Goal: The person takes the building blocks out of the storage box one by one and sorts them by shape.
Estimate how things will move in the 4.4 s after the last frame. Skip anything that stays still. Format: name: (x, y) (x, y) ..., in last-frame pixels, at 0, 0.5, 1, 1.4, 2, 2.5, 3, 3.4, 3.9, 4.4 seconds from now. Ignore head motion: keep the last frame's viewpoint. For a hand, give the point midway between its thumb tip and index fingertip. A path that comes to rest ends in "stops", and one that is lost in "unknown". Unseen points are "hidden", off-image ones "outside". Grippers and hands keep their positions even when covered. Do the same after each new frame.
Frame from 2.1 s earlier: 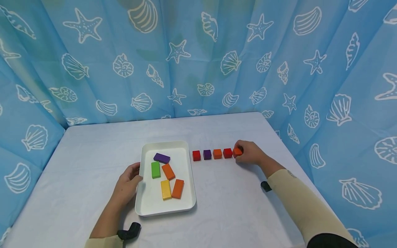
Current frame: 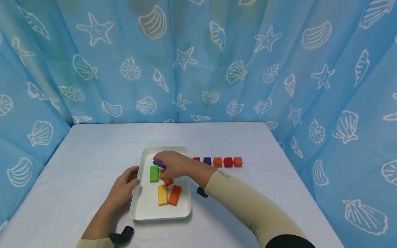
green rectangular block: (154, 174) (154, 174) (154, 174) (161, 167) (179, 167) (192, 168) (197, 187) (198, 191) stops
right hand: (161, 167) (160, 174) (158, 173) (164, 167) (181, 167) (193, 169) (198, 186) (199, 189) (199, 186) (189, 175)

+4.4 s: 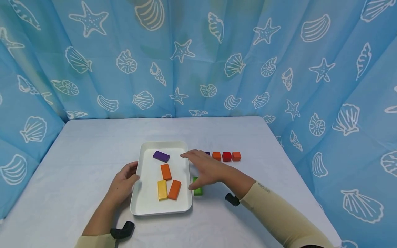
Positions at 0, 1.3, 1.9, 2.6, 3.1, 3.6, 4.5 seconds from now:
orange rectangular block: (166, 172) (165, 171) (166, 171) (175, 181) (200, 180) (212, 184) (210, 189)
right hand: (188, 170) (167, 172) (169, 171) (177, 180) (201, 180) (213, 184) (211, 183)

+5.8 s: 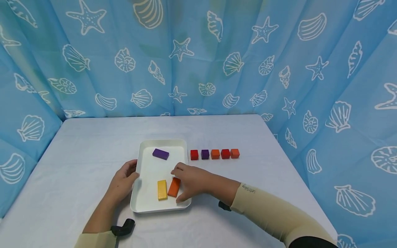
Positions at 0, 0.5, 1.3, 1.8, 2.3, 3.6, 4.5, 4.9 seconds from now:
orange rectangular block: (174, 187) (174, 188) (172, 185) (179, 188) (207, 184) (222, 184) stops
right hand: (178, 186) (176, 189) (175, 185) (181, 188) (206, 184) (220, 182) (220, 181) (215, 173)

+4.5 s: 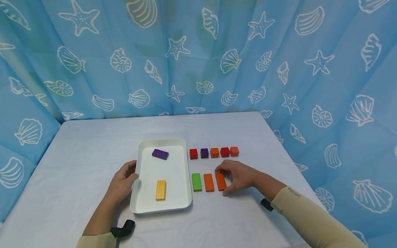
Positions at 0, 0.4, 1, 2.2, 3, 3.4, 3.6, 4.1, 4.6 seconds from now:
purple rectangular block: (160, 154) (160, 154) (160, 154) (159, 155) (162, 157) (165, 159) (167, 161) (184, 163) (218, 175)
right hand: (220, 180) (214, 171) (187, 160) (163, 155) (167, 158) (167, 158) (169, 161) (185, 164) (217, 175)

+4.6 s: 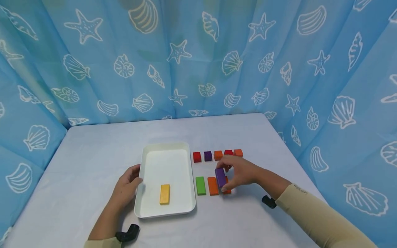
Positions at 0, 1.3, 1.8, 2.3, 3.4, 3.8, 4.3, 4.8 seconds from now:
purple rectangular block: (221, 177) (236, 182) stops
yellow rectangular block: (165, 194) (165, 194) (165, 194) (165, 194) (165, 191) (166, 189) (182, 186) (192, 178)
right hand: (221, 177) (236, 179) (230, 172) (190, 178) (169, 189) (171, 189) (185, 187) (195, 179)

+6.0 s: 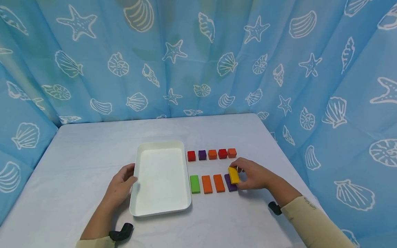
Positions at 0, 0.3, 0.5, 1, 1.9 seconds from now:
yellow rectangular block: (234, 175) (239, 177) (241, 178) stops
right hand: (234, 175) (239, 177) stops

